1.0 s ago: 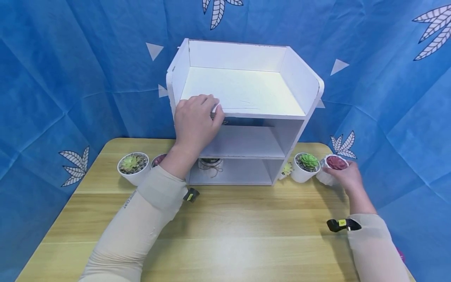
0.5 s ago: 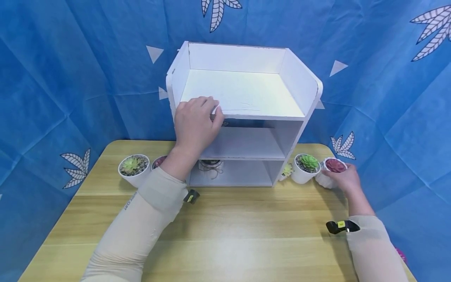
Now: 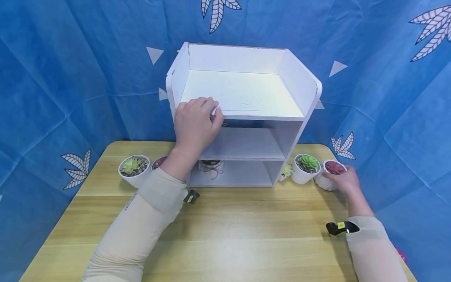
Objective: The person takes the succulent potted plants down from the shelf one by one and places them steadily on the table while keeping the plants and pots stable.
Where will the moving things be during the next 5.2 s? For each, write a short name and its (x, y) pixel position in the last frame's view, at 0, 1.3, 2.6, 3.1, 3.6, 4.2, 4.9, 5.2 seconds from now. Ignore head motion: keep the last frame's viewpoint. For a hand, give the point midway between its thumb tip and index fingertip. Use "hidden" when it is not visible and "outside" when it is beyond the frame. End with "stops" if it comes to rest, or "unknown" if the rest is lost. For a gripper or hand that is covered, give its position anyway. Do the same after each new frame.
dark red succulent in ribbed white pot: (330, 175) (288, 146) (285, 142) stops
right hand: (333, 170) (324, 167) (331, 164) (325, 158) (321, 153) (308, 155) (301, 143) (299, 137)

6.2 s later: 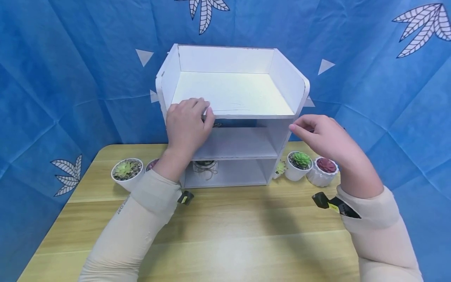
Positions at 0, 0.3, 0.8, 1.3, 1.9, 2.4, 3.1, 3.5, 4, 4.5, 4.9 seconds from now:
right hand: (287, 129) (278, 122) (266, 107) (260, 100) (255, 102) stops

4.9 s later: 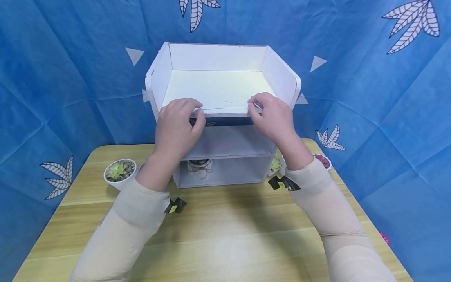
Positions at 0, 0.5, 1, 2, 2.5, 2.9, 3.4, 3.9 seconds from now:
left hand: (198, 108) (198, 115) (197, 123) (210, 170) (212, 180) (213, 185) (211, 190) (207, 190)
right hand: (247, 103) (248, 103) (248, 103) (259, 115) stops

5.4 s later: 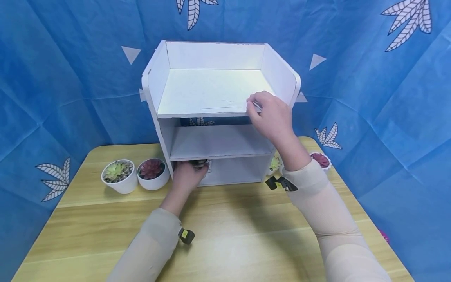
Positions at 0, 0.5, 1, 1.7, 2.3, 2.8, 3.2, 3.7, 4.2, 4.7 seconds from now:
pinkish-green succulent in white pot with twine bow: (200, 167) (200, 167) (200, 166) (199, 167) (200, 170) (200, 172) (199, 174) (198, 177) (194, 179) (190, 181)
left hand: (195, 157) (197, 157) (198, 157) (197, 157) (196, 161) (195, 166) (194, 170) (195, 173) (191, 175) (186, 177)

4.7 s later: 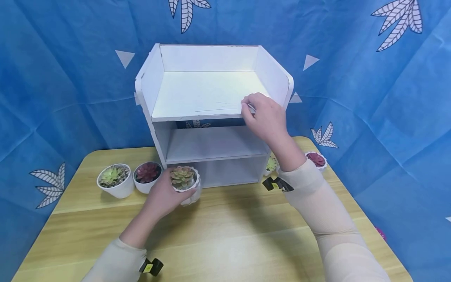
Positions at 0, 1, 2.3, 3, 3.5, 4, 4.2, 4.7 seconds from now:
pinkish-green succulent in white pot with twine bow: (185, 184) (164, 189) (109, 181) (81, 181) (71, 180) (63, 179) (62, 179) (63, 183)
left hand: (182, 179) (161, 184) (104, 174) (72, 174) (60, 175) (48, 176) (46, 176) (49, 181)

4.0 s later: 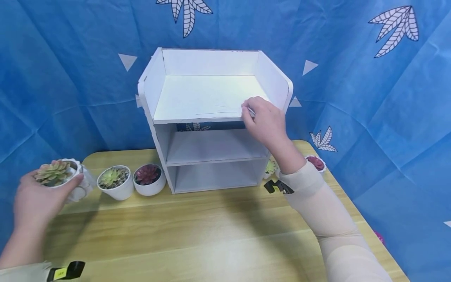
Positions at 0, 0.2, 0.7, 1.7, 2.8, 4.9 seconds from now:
pinkish-green succulent in white pot with twine bow: (64, 179) (63, 179) (64, 183) (75, 187) (79, 189) (81, 192)
left hand: (49, 176) (47, 176) (51, 181) (65, 184) (68, 187) (69, 190)

